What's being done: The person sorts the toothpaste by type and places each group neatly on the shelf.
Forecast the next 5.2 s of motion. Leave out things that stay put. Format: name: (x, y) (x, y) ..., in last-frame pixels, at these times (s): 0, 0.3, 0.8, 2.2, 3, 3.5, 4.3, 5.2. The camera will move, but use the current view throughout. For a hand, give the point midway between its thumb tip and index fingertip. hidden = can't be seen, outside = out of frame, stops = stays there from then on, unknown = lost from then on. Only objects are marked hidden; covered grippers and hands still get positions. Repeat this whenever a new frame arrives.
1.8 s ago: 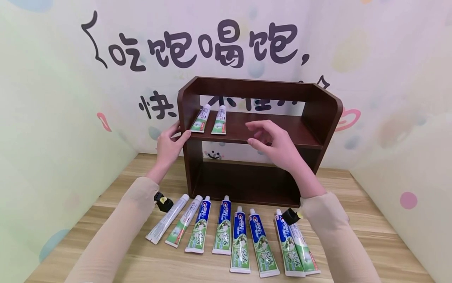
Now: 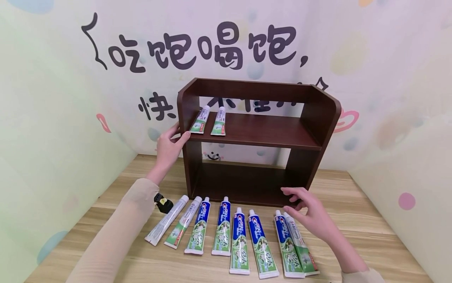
white and green toothpaste tube: (299, 244) (299, 244) (299, 244) (300, 243) (300, 243) (301, 240) (298, 227) (295, 215)
right hand: (282, 198) (286, 204) (288, 208) (290, 223) (287, 231) (291, 226) (292, 210) (293, 204)

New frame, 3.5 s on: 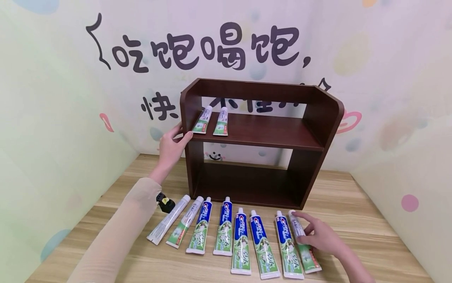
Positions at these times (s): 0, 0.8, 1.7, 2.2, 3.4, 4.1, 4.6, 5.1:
white and green toothpaste tube: (303, 241) (300, 227) (297, 216) (294, 211) (286, 198) (284, 193) (285, 189) (282, 186)
right hand: (293, 226) (294, 211) (294, 204) (292, 200) (287, 190) (286, 188) (286, 182) (284, 181)

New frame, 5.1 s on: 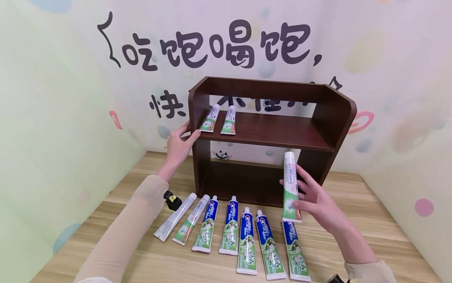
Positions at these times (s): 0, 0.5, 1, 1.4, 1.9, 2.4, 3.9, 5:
white and green toothpaste tube: (290, 187) (289, 174) (285, 156) (283, 136) (276, 117) (266, 114) (256, 116) (252, 124)
right hand: (293, 182) (291, 171) (286, 152) (284, 132) (278, 113) (268, 109) (255, 115) (249, 124)

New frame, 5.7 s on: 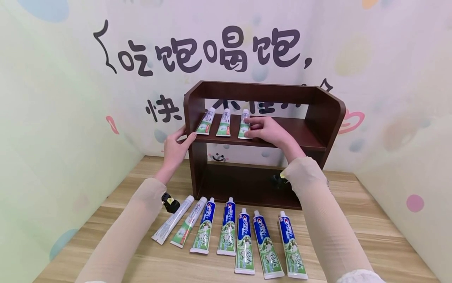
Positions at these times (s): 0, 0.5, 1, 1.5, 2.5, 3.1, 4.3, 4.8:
left hand: (192, 128) (192, 128) (191, 128) (192, 128) (191, 124) (189, 106) stops
right hand: (244, 127) (243, 127) (244, 126) (243, 126) (244, 126) (244, 126) (225, 159) (205, 184)

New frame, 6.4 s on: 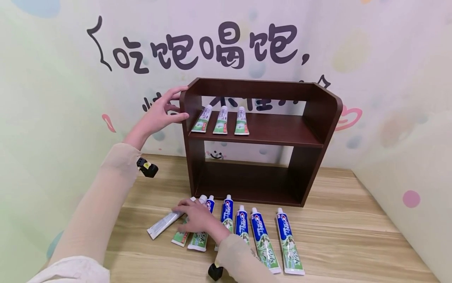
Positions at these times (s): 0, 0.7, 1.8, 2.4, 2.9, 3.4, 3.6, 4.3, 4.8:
white and green toothpaste tube: (170, 219) (182, 226) (201, 232) (205, 233) (205, 233) (201, 231) (196, 229) (197, 229) (204, 225)
white and green toothpaste tube: (189, 222) (199, 224) (214, 226) (218, 227) stops
blue and green Crest toothpaste tube: (202, 225) (210, 226) (226, 228) (230, 229) stops
blue and green Crest toothpaste tube: (225, 224) (226, 225) (240, 227) (245, 227) stops
blue and green Crest toothpaste tube: (242, 236) (242, 236) (253, 237) (258, 237) stops
blue and green Crest toothpaste tube: (263, 241) (263, 241) (269, 238) (274, 240) stops
right hand: (174, 219) (185, 226) (203, 230) (206, 229) (207, 214) (204, 216) (199, 213) (194, 215) (200, 223)

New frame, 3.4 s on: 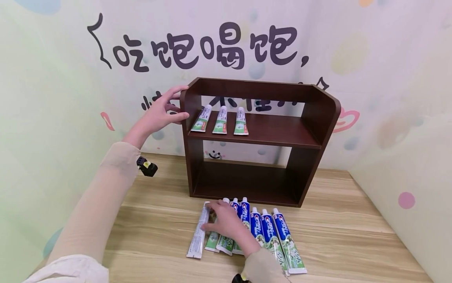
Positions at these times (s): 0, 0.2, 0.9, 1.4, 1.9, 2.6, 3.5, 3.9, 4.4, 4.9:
white and green toothpaste tube: (200, 230) (195, 228) (195, 228) (203, 225) (211, 212) (218, 203) (218, 206) (219, 207) (221, 206) (227, 204)
left hand: (188, 102) (188, 102) (188, 102) (188, 102) (188, 101) (188, 101) (188, 102) (186, 107) (186, 125) (187, 134)
right hand: (202, 215) (198, 213) (192, 214) (198, 223) (208, 208) (217, 194) (213, 196) (215, 195) (217, 195) (227, 195)

